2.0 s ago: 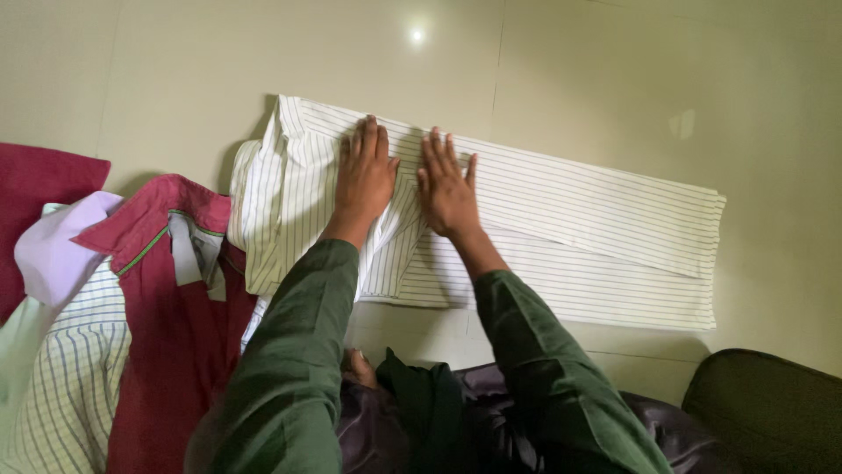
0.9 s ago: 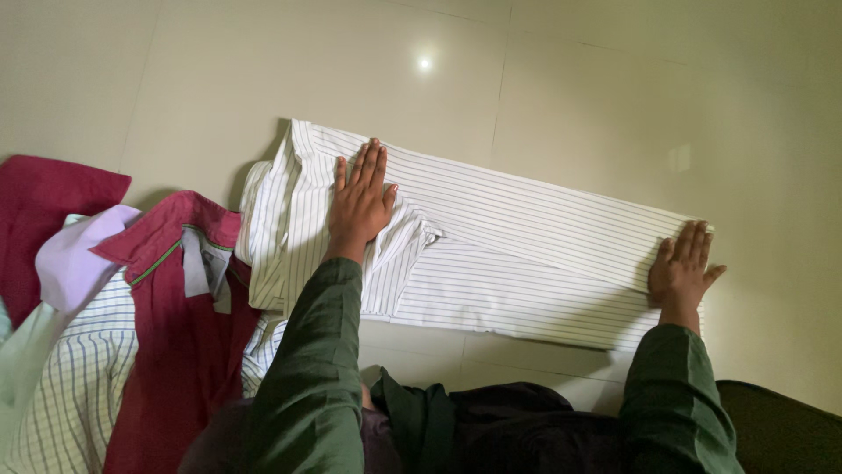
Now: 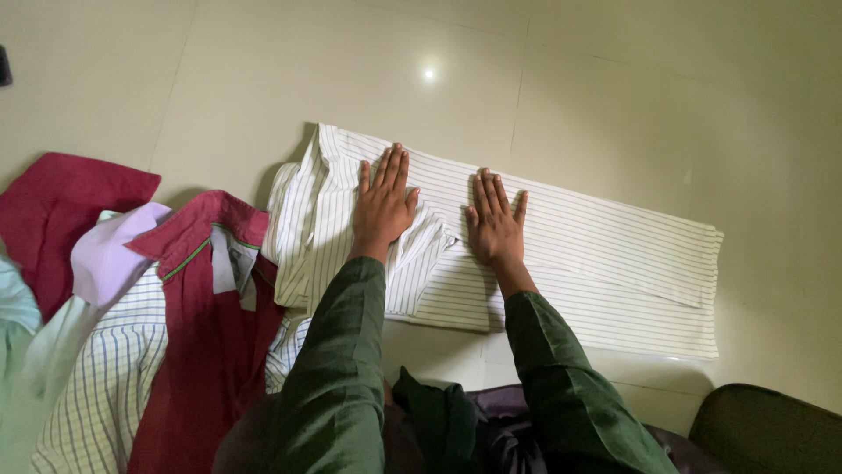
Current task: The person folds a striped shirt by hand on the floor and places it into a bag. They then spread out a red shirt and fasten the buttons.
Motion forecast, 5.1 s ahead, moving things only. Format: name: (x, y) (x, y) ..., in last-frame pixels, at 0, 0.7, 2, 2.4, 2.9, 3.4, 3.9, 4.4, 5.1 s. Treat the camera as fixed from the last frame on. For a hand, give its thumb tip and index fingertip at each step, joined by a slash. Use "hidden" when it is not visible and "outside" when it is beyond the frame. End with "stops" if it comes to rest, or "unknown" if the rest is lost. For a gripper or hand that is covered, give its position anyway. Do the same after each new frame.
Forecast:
left hand: (418, 188)/(404, 152) (440, 177)/(404, 149) (425, 227)/(405, 186) (420, 225)/(397, 184) (415, 225)/(394, 185) (450, 305)/(441, 272) (461, 344)/(459, 305) (459, 332)/(451, 314) (378, 204)/(353, 175)
right hand: (470, 205)/(478, 176) (473, 208)/(481, 178) (472, 215)/(483, 184) (584, 226)/(608, 200) (676, 249)/(696, 231) (638, 286)/(663, 265) (624, 284)/(635, 251) (649, 294)/(653, 269) (656, 265)/(672, 242)

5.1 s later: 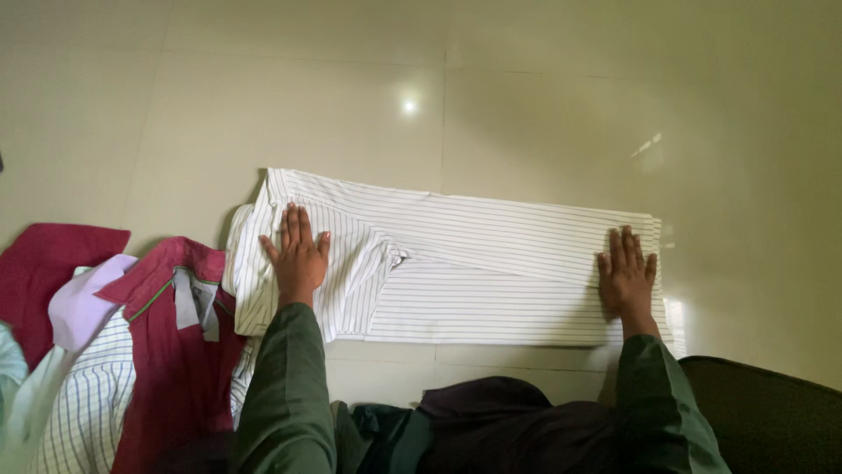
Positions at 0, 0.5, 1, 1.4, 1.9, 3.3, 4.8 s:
white pinstriped shirt: (447, 266) (447, 266) (478, 269) (469, 284) (463, 264) (453, 269) (438, 271)
left hand: (326, 233)/(300, 209) (297, 298)/(275, 268) (312, 318)/(291, 299) (287, 310)/(278, 295) (324, 318)/(302, 306) (289, 243)/(293, 241) (284, 243)/(282, 230)
right hand: (601, 254)/(615, 230) (542, 276)/(544, 257) (355, 342)/(369, 315) (363, 319)/(373, 314) (369, 304)/(367, 305) (407, 245)/(401, 243) (385, 256)/(384, 251)

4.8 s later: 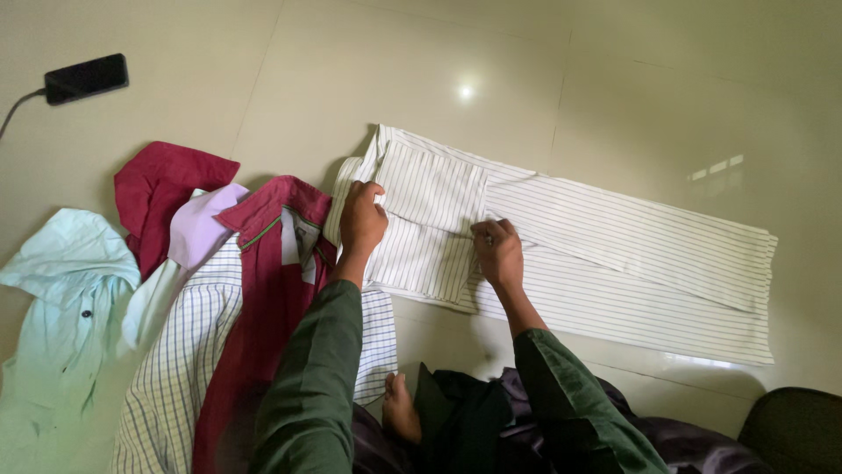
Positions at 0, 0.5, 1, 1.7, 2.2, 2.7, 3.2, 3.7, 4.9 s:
white pinstriped shirt: (546, 250) (545, 245) (550, 266) (550, 266) (550, 266) (529, 251) (501, 246) (464, 243) (458, 239)
left hand: (378, 205)/(378, 192) (398, 179)/(384, 155) (422, 197)/(420, 168) (437, 219)/(416, 181) (483, 293)/(473, 258) (502, 338)/(497, 302) (514, 375)/(514, 333) (508, 374)/(505, 339) (504, 368)/(499, 335)
right hand: (479, 231)/(477, 227) (474, 189)/(482, 166) (471, 200)/(471, 176) (530, 243)/(551, 215) (672, 275)/(705, 262) (683, 267)/(714, 269) (607, 236)/(637, 208) (494, 282)/(506, 267) (587, 258)/(605, 261)

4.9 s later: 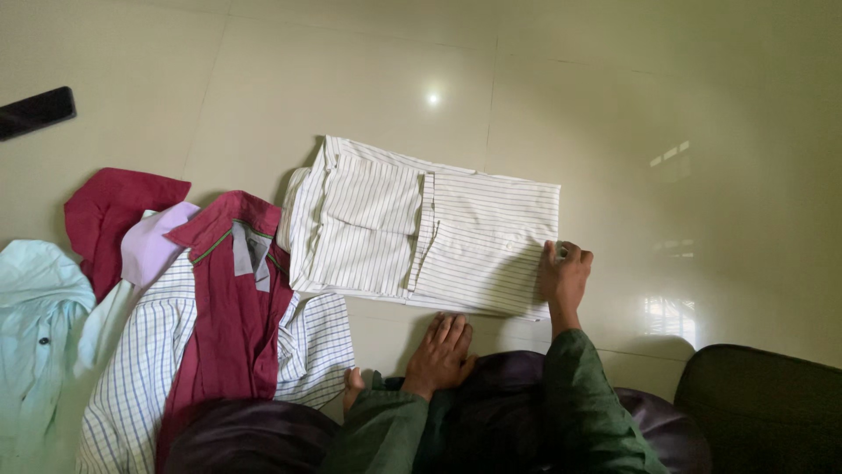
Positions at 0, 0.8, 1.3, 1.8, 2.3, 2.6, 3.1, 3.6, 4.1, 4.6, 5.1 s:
white pinstriped shirt: (424, 234) (533, 232) (482, 229) (482, 236) (478, 233) (471, 235) (474, 237) (460, 235) (484, 251) stops
left hand: (475, 357)/(468, 325) (472, 355)/(465, 322) (477, 361)/(469, 328) (477, 361)/(469, 326) (476, 364)/(470, 329) (480, 363)/(472, 330) (478, 364)/(471, 330) (477, 363)/(470, 330) (475, 365)/(469, 333) (473, 348)/(469, 332) (474, 280)/(450, 239)
right hand: (547, 244)/(565, 246) (633, 218)/(660, 205) (461, 227)/(490, 202) (433, 241)/(443, 222) (450, 233)/(452, 226) (437, 242)/(435, 229) (418, 243)/(438, 227) (441, 233)/(444, 224) (486, 246)/(498, 218) (500, 254)/(515, 225) (499, 254)/(514, 225)

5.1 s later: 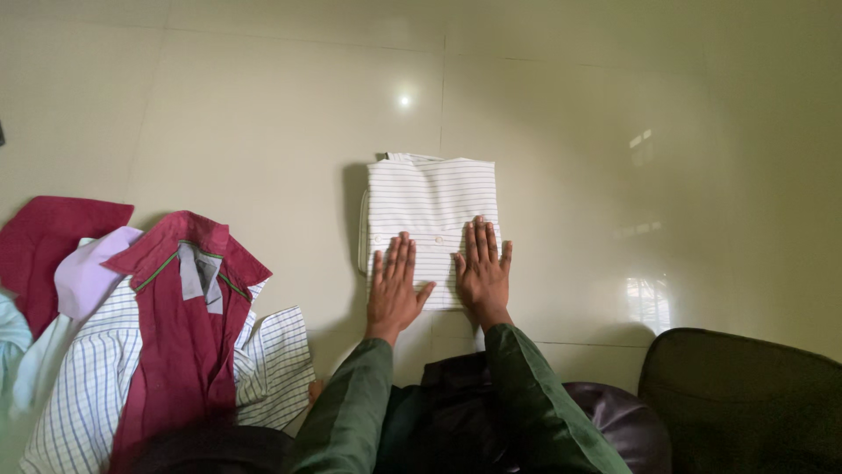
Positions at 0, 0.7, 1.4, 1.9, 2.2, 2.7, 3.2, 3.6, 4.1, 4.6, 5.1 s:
white pinstriped shirt: (430, 234) (430, 234) (430, 234) (430, 234) (430, 234) (430, 234) (434, 345) (485, 391) (432, 339) (427, 325) (434, 310)
left hand: (435, 281)/(409, 240) (421, 304)/(395, 263) (414, 252)/(400, 213) (458, 256)/(445, 221) (438, 245)/(418, 207) (426, 268)/(414, 229) (427, 324)/(407, 288) (402, 275)/(448, 261) (359, 287)/(362, 282) (376, 260)/(356, 260) (368, 250)/(374, 244)
right hand: (457, 253)/(471, 223) (456, 278)/(472, 247) (445, 250)/(459, 217) (444, 248)/(461, 213) (443, 251)/(473, 215) (459, 245)/(493, 221) (470, 288)/(485, 282) (472, 310)/(466, 286) (452, 360)/(456, 344) (492, 265)/(512, 262) (511, 257)/(505, 263)

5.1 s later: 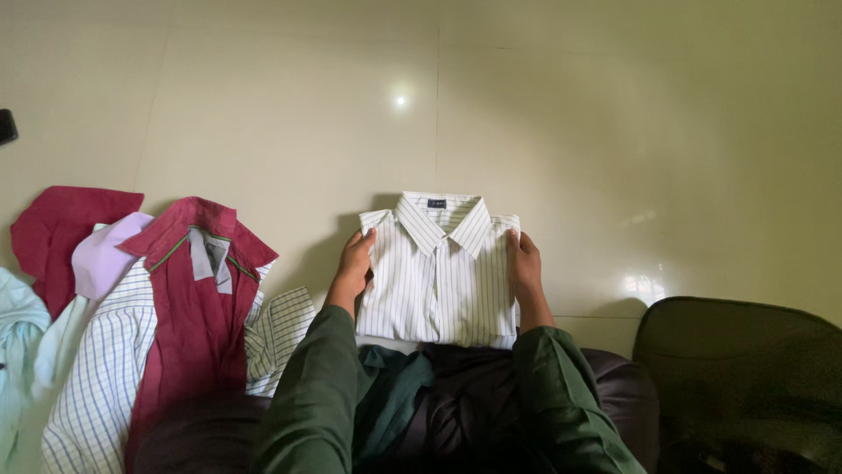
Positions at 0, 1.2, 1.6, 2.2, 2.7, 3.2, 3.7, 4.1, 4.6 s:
white pinstriped shirt: (438, 274) (437, 273) (465, 275) outside outside outside outside stops
left hand: (373, 232)/(379, 227) (396, 274)/(373, 263) (468, 305)/(461, 287) (494, 355)/(488, 330) (762, 458)/(777, 420) outside outside outside outside
right hand: (510, 233)/(504, 241) (483, 274)/(514, 252) (461, 289)/(455, 293) outside outside (834, 441)/outside (784, 441)/(822, 412) (759, 445)/(783, 410) outside

